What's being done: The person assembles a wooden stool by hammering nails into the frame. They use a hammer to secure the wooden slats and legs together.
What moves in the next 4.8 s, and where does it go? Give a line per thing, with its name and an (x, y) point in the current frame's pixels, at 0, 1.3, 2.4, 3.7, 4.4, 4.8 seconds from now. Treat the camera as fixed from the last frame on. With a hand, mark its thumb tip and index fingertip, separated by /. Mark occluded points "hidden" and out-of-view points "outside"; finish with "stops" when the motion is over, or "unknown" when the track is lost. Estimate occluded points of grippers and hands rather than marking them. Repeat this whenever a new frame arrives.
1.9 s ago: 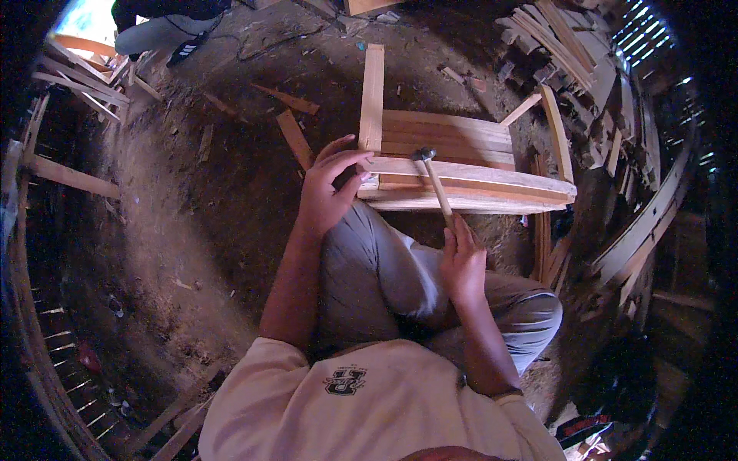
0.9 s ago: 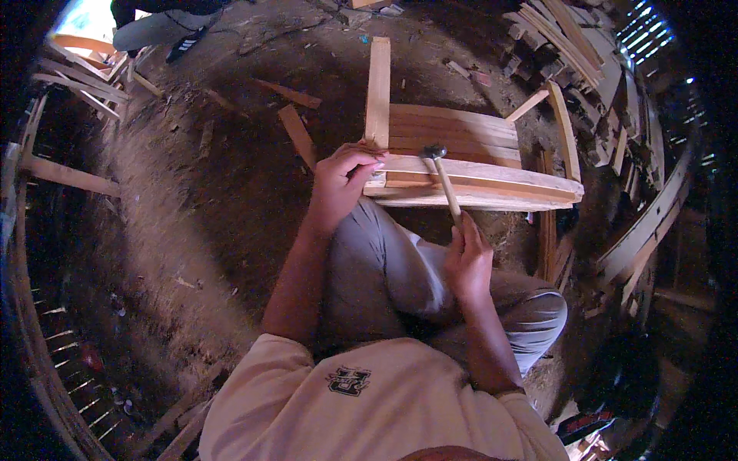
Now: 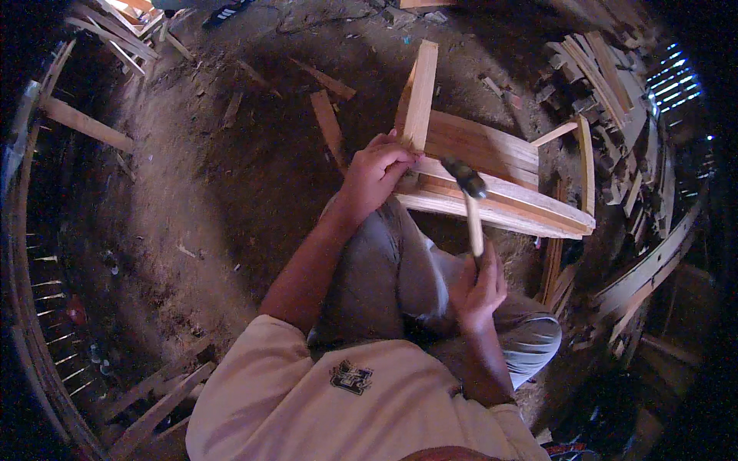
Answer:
wooden-handled hammer: (473, 212) (494, 218) (519, 181) (464, 199) (525, 233) (449, 199)
left hand: (410, 162)/(413, 159) (409, 162)/(411, 160) (486, 215)/(494, 174) (484, 219)/(491, 178) (484, 214)/(493, 178) (484, 213)/(493, 178)
right hand: (471, 254)/(484, 234) (471, 260)/(488, 242) (519, 226)/(521, 216) (470, 253)/(481, 235) (485, 261)/(499, 246) (465, 253)/(473, 235)

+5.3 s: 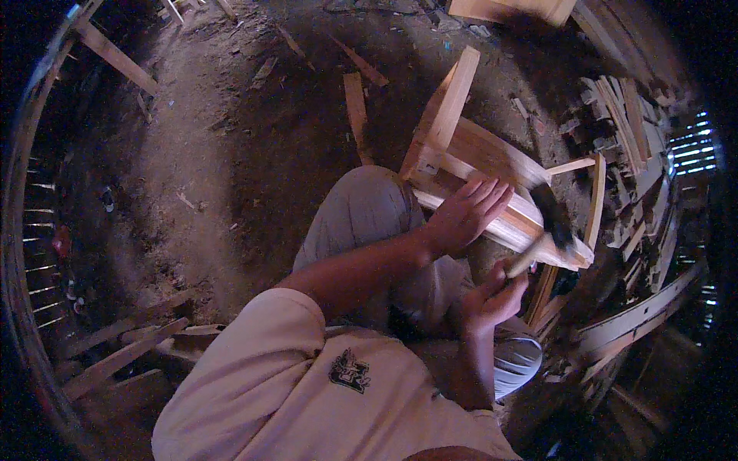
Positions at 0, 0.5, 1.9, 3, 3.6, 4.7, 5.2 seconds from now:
wooden-handled hammer: (532, 251) (477, 194) (510, 228) (467, 189) (494, 214) (481, 189) (589, 240)
right hand: (486, 266)/(499, 258) (478, 251)/(489, 232) (495, 264)/(504, 252) (474, 253)/(479, 241) (492, 259)/(495, 245) (488, 247)/(492, 240) (510, 259)/(520, 246)

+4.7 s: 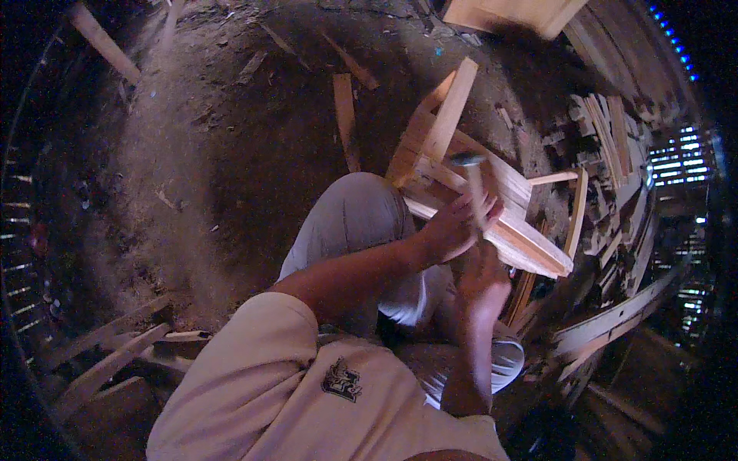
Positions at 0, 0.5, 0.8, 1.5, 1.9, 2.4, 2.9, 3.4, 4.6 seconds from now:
wooden-handled hammer: (476, 197) (578, 251) (533, 200) (593, 241) (487, 218) (476, 206) (543, 222) (544, 240) (559, 326)
left hand: (483, 227)/(500, 204) (483, 227)/(500, 204) (484, 224)/(500, 199) (485, 228)/(503, 203) (486, 229)/(503, 205) (484, 226)/(500, 202) (484, 227)/(503, 204) (485, 226)/(502, 201) (493, 212)/(489, 197)
right hand: (481, 253)/(484, 246) (503, 266)/(513, 254) (499, 259)/(511, 243) (503, 273)/(526, 253) (485, 271)/(501, 242) (477, 265)/(492, 228) (472, 272)/(493, 242) (509, 300)/(536, 275) (534, 344)/(543, 342)

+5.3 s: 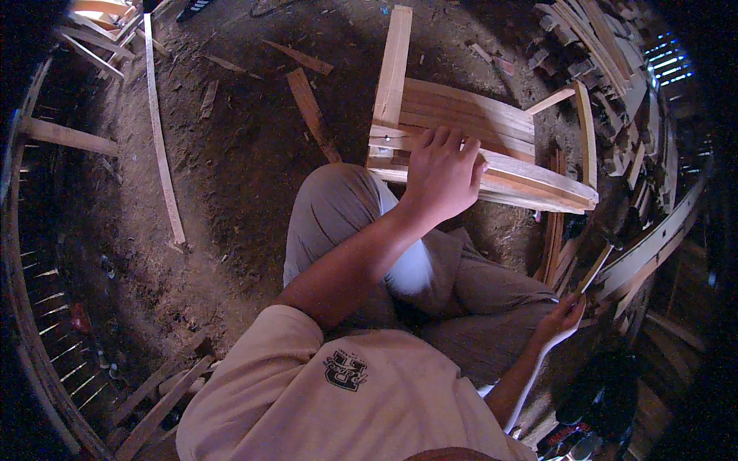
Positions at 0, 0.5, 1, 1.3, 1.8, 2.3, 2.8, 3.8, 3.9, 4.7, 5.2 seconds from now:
wooden-handled hammer: (596, 269) (597, 267) (593, 265) (592, 266) (589, 264) (585, 263) (581, 260) stops
slatted wooden stool: (474, 141) (474, 140) (477, 143) (478, 142) (483, 144) (490, 143) (499, 147) (493, 151) stops
small wooden wedge: hidden hidden hidden hidden hidden hidden hidden (403, 125) (407, 127) (419, 148) (425, 169)
left hand: (483, 165)/(473, 152) (485, 168)/(472, 155) (484, 171)/(470, 148) (481, 171)/(467, 144) (473, 163)/(462, 144) (467, 158)/(459, 140) (407, 121)/(404, 93) (388, 127)/(389, 117) (394, 131)/(397, 121) (394, 156)/(385, 140) (389, 174)/(387, 161)
right hand: (573, 295)/(580, 291) (573, 295)/(580, 291) (571, 294)/(577, 291) (570, 295)/(576, 290) (565, 293)/(573, 288) (562, 293)/(568, 286) stops

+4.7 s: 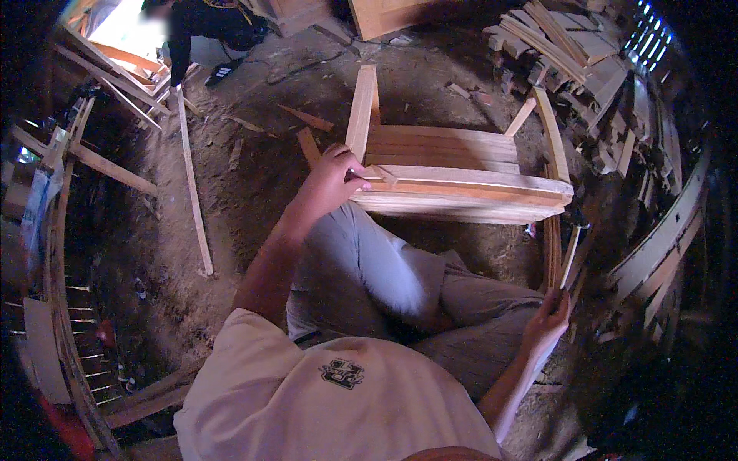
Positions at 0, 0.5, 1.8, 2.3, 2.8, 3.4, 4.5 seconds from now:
wooden-handled hammer: (571, 256) (568, 255) (569, 254) (424, 183) (398, 188) (449, 155) (443, 158)
slatted wooden stool: (452, 168) (449, 169) (441, 169) (433, 163) (429, 163) stops
left hand: (368, 186)/(358, 174) (361, 199)/(356, 187) (337, 177)/(338, 167) (358, 206)/(354, 180) (360, 205)/(357, 182) (361, 203)/(357, 182) (360, 202)/(358, 191)
right hand: (554, 292)/(562, 288) (554, 292)/(561, 290) (557, 291)/(566, 287) (437, 243)/(446, 225) (421, 236)/(427, 221) (447, 230)/(456, 206) (427, 234)/(431, 202)

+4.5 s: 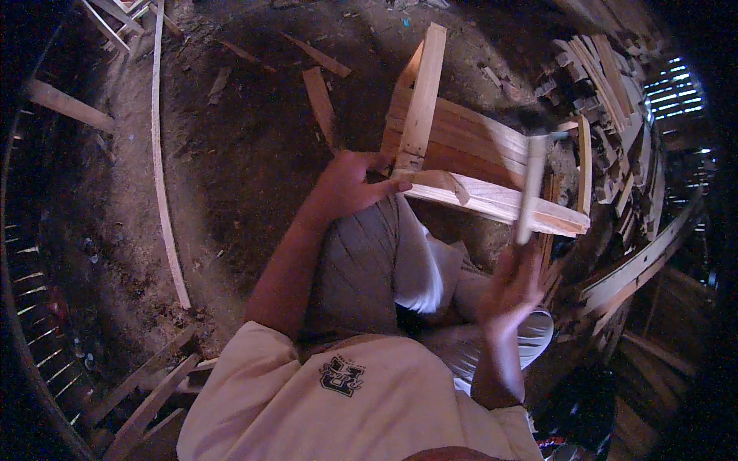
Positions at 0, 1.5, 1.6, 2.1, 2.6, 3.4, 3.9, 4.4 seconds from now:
wooden-handled hammer: (532, 182) (503, 158) (451, 175) (522, 144) (481, 141) (496, 137) (490, 150) (523, 226)
slatted wooden stool: (481, 163) (485, 167) (486, 168) (494, 167) (509, 179) (505, 167) (500, 160) (489, 172)
left hand: (406, 189)/(395, 169) (404, 183)/(393, 163) (405, 184)/(395, 165) (398, 178)/(384, 133) (418, 159)/(425, 147) (394, 150)/(397, 136) (386, 156)/(392, 146) (367, 151)/(373, 143)
right hand: (491, 253)/(507, 224) (516, 213)/(517, 197) (500, 211)/(500, 195) (526, 202)/(535, 182) (495, 196)/(508, 186) (498, 185)/(513, 172) (497, 192)/(516, 179) (544, 266)/(546, 259)

